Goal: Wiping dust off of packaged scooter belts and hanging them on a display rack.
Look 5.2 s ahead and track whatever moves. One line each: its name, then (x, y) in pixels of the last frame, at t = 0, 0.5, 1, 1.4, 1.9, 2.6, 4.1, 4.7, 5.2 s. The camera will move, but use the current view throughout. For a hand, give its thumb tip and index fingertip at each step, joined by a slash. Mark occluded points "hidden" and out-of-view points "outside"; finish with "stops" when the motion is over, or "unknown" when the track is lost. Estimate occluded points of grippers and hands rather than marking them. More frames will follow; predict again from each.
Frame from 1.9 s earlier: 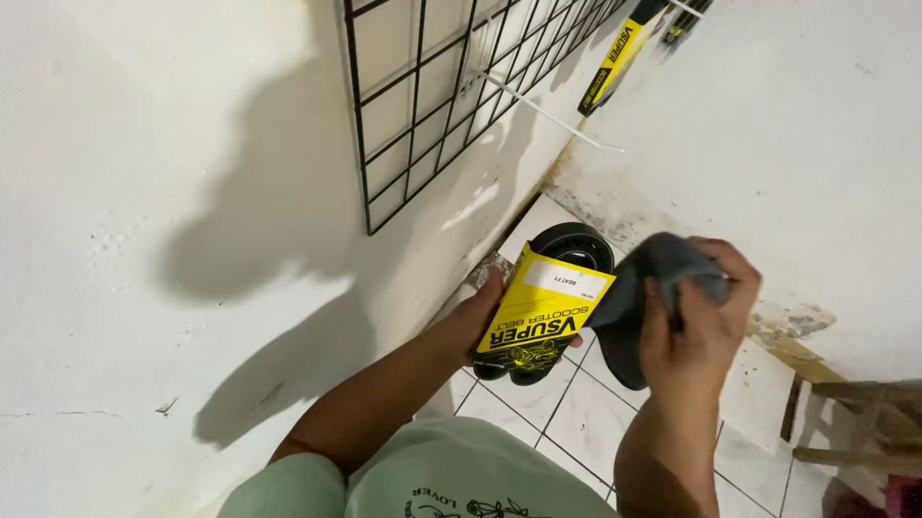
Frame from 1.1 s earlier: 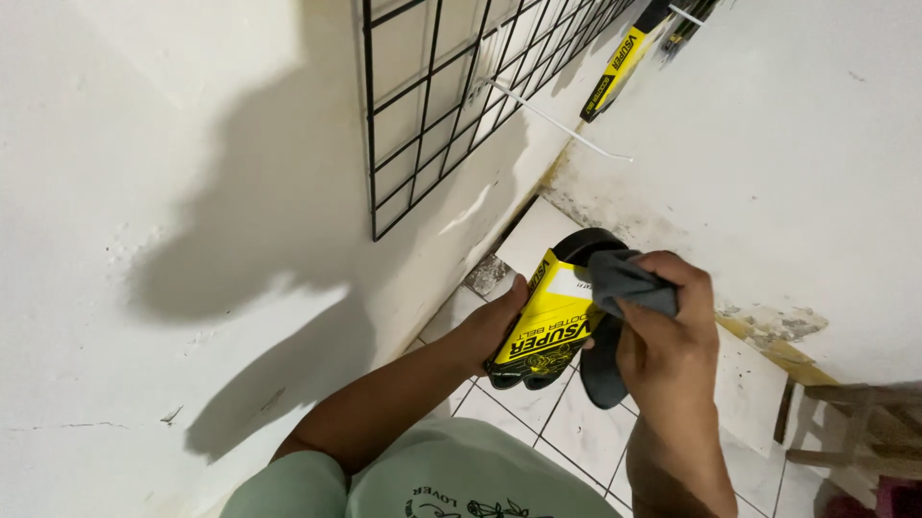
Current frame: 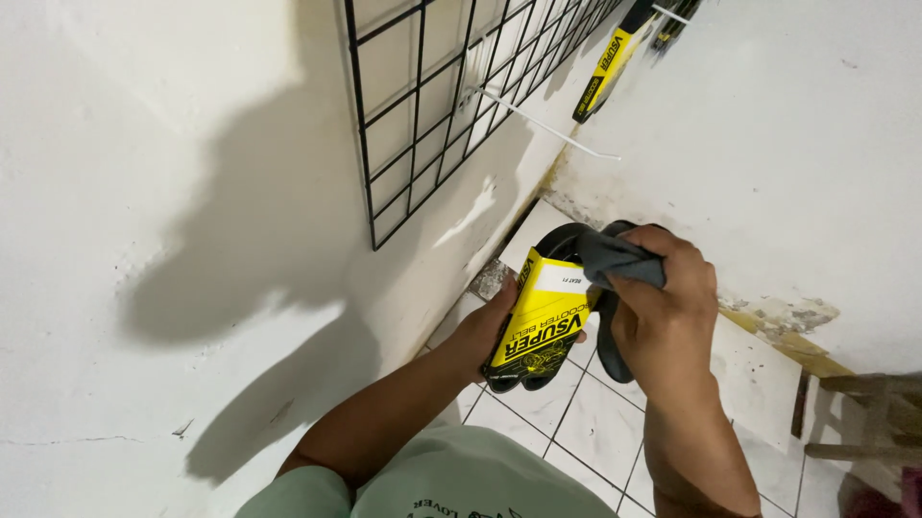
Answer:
scooter belt in yellow sleeve: (545, 311) (541, 317) (537, 313) (534, 322) (519, 316) (520, 339) (504, 339) (506, 324) (525, 307)
dark grey cloth: (617, 273) (608, 280) (612, 291) (585, 286) (599, 300) (577, 305) (579, 308) (563, 329) (541, 392)
left hand: (505, 270)/(569, 289) (501, 276)/(564, 294) (487, 271)/(558, 286) (501, 285)/(556, 305) (478, 276)/(542, 283) (495, 303)/(542, 328) (464, 302)/(522, 314) (451, 311)/(502, 310) (543, 355)/(538, 284)
right hand: (619, 261)/(601, 276) (611, 275)/(589, 285) (619, 281)/(600, 291) (587, 319)/(571, 297) (602, 320)/(594, 303) (581, 340)/(570, 320) (581, 300)/(562, 306) (554, 330)/(550, 315) (569, 314)/(567, 281)

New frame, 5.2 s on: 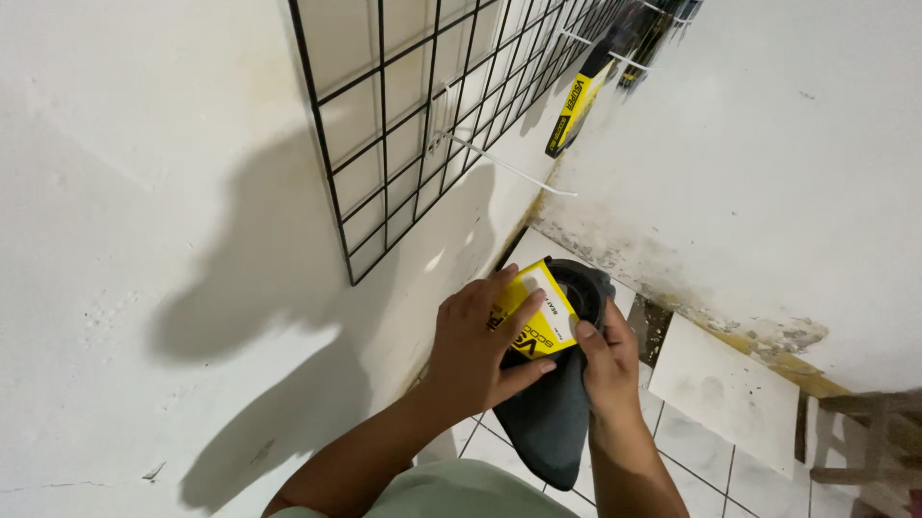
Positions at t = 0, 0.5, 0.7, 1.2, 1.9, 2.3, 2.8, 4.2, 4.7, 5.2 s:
scooter belt in yellow sleeve: (537, 317) (546, 324) (545, 304) (539, 294) (537, 285) (536, 293) (544, 309) (551, 302) (545, 305) (542, 303)
dark grey cloth: (558, 403) (594, 356) (605, 284) (593, 272) (589, 297) (587, 306) (595, 296) (614, 289) (610, 296) (586, 298)
left hand: (558, 366)/(550, 295) (525, 355)/(521, 296) (527, 333)/(518, 285) (530, 328)/(514, 276) (519, 322)/(501, 270) (522, 329)/(506, 279) (532, 341)/(521, 289) (536, 336)/(527, 280) (531, 339)/(520, 285) (528, 339)/(518, 285)
right hand: (584, 323)/(581, 288) (611, 299)/(625, 270) (594, 303)/(587, 291) (601, 274)/(579, 282) (610, 289)/(594, 286) (582, 287)/(583, 288) (600, 278)/(586, 295) (629, 270)/(607, 288) (621, 275)/(600, 291) (594, 286)/(573, 304)

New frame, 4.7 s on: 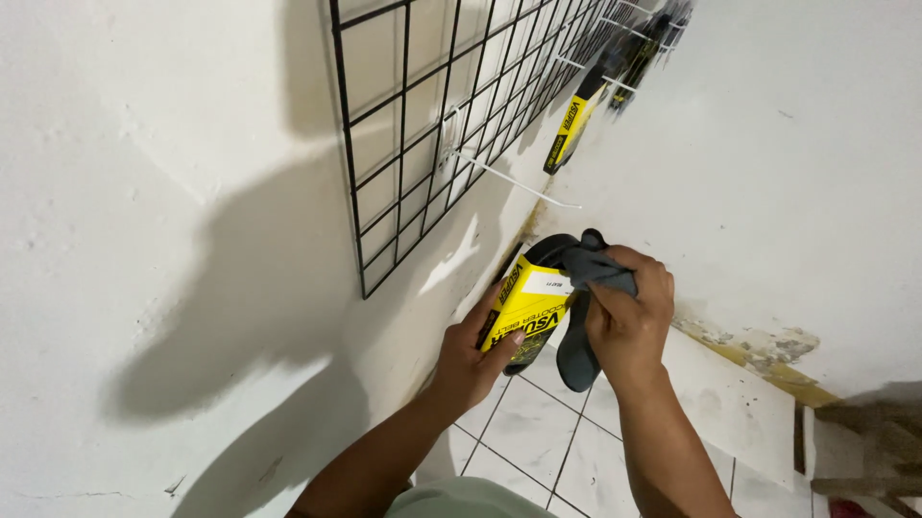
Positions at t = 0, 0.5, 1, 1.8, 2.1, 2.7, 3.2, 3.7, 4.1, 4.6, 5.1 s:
dark grey cloth: (592, 288) (568, 293) (593, 291) (583, 287) (571, 289) (561, 297) (587, 299) (587, 302) (591, 303) (592, 317) (580, 323)
left hand: (520, 340)/(504, 286) (518, 339)/(502, 287) (512, 335)/(496, 284) (509, 343)/(491, 292) (512, 343)/(493, 289) (513, 342)/(493, 291) (515, 345)/(495, 291) (516, 351)/(496, 297) (517, 348)/(497, 293) (514, 349)/(493, 292) (506, 341)/(483, 286)
right hand: (600, 266)/(581, 284) (574, 279)/(556, 300) (600, 275)/(585, 291) (588, 265)/(573, 285) (576, 269)/(561, 291) (561, 289)/(551, 312) (597, 278)/(586, 294) (596, 280)/(584, 300) (600, 285)/(589, 295) (604, 298)/(591, 299) (587, 303)/(574, 315)

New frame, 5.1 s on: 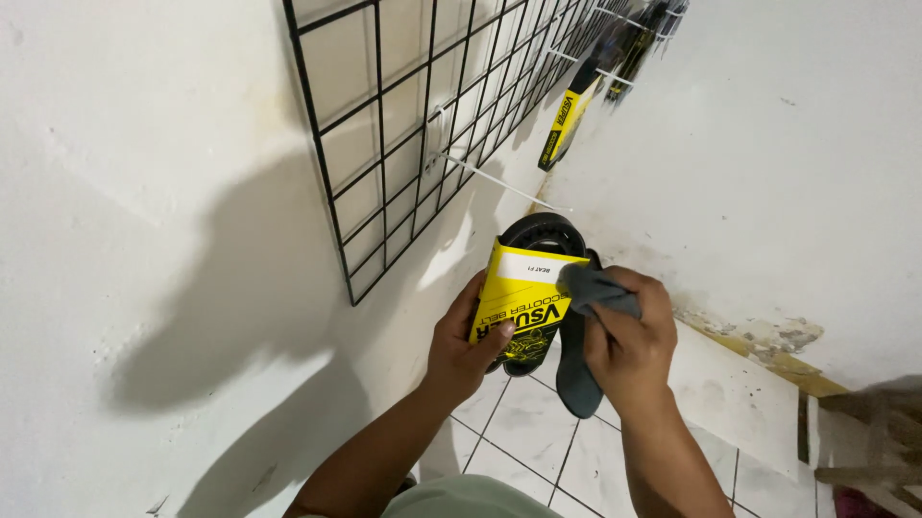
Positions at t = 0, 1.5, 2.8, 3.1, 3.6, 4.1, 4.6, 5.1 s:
scooter belt in yellow sleeve: (527, 294) (552, 294) (514, 254) (548, 281) (540, 340) (541, 348) (554, 335) (555, 332)
dark grey cloth: (588, 314) (602, 302) (550, 333) (606, 330) (599, 289) (597, 300) (612, 324) (618, 321)
left hand: (511, 331)/(489, 275) (536, 324)/(521, 267) (525, 298)/(487, 251) (459, 300)/(507, 286) (507, 339)/(528, 310) (528, 356)/(534, 327) (539, 353)/(547, 316) (543, 359)/(549, 315)
right hand: (595, 294)/(581, 306) (586, 314)/(579, 292) (551, 321)/(574, 289) (636, 301)/(649, 294) (582, 308)/(588, 303) (584, 318)/(585, 319) (606, 329)/(606, 320) (612, 327)/(612, 322)

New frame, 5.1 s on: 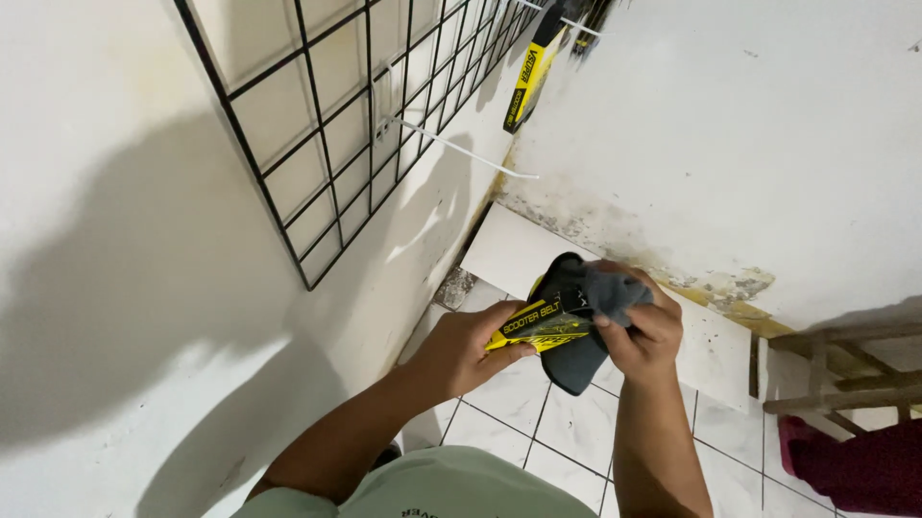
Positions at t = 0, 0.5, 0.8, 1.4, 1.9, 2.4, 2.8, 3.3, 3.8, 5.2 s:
scooter belt in yellow sleeve: (539, 325) (549, 339) (541, 343) (551, 340) (542, 344) (534, 329) (534, 324) (540, 332) (540, 331) (527, 310)
dark grey cloth: (598, 309) (605, 312) (602, 320) (613, 307) (595, 296) (606, 298) (612, 298) (606, 300) (599, 288) (622, 261)
left hand: (529, 352)/(532, 310) (534, 360)/(538, 319) (520, 365)/(524, 325) (529, 362)/(539, 326) (525, 361)/(532, 324) (516, 348)/(521, 315) (516, 341)/(521, 306) (524, 345)/(531, 317) (526, 344)/(528, 314) (509, 329)/(505, 302)
right hand: (593, 315)/(592, 312) (611, 326)/(601, 322) (604, 319)/(599, 313) (621, 293)/(622, 312) (599, 292)/(580, 307) (610, 289)/(612, 306) (614, 285)/(623, 299) (612, 258)/(612, 278) (583, 260)/(589, 277) (635, 270)/(643, 273)

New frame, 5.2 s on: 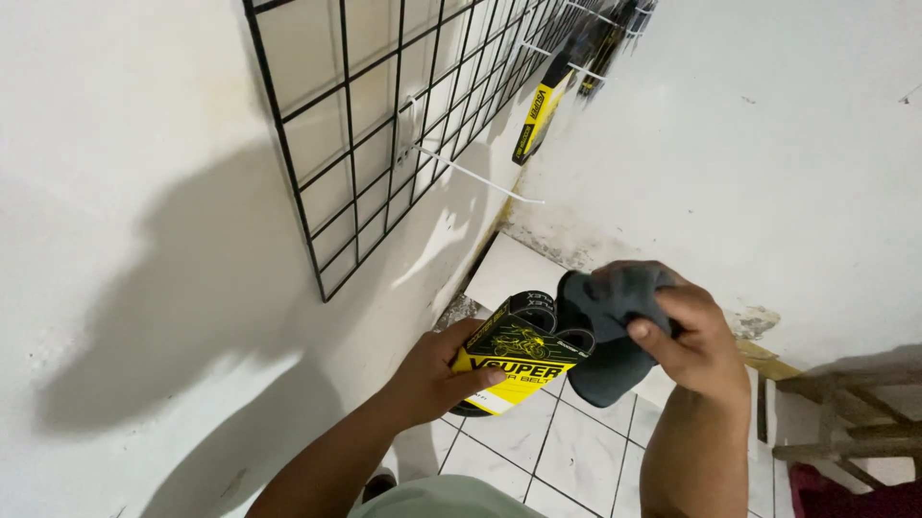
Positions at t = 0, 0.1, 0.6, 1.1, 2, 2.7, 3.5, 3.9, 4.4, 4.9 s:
scooter belt in yellow sleeve: (517, 360) (515, 360) (514, 366) (510, 348) (511, 351) (512, 345) (524, 361) (523, 366) (509, 337) (518, 342)
dark grey cloth: (612, 319) (610, 339) (602, 353) (584, 322) (588, 341) (587, 339) (592, 320) (589, 321) (619, 375) (537, 375)
left hand: (498, 378)/(496, 350) (494, 380)/(496, 349) (499, 383)/(500, 355) (495, 361)/(494, 336) (499, 364)/(496, 340) (499, 359)/(495, 340) (511, 377)/(508, 352) (506, 377)/(508, 351) (498, 364)/(488, 306) (504, 380)/(506, 318)
right hand: (625, 329)/(633, 333) (619, 338)/(599, 335) (594, 337)/(604, 348) (592, 322)/(587, 346) (588, 306)/(578, 324) (578, 333)/(558, 343) (593, 339)/(578, 332) (589, 344)/(564, 339) (617, 385)/(624, 370) (524, 386)/(529, 366)

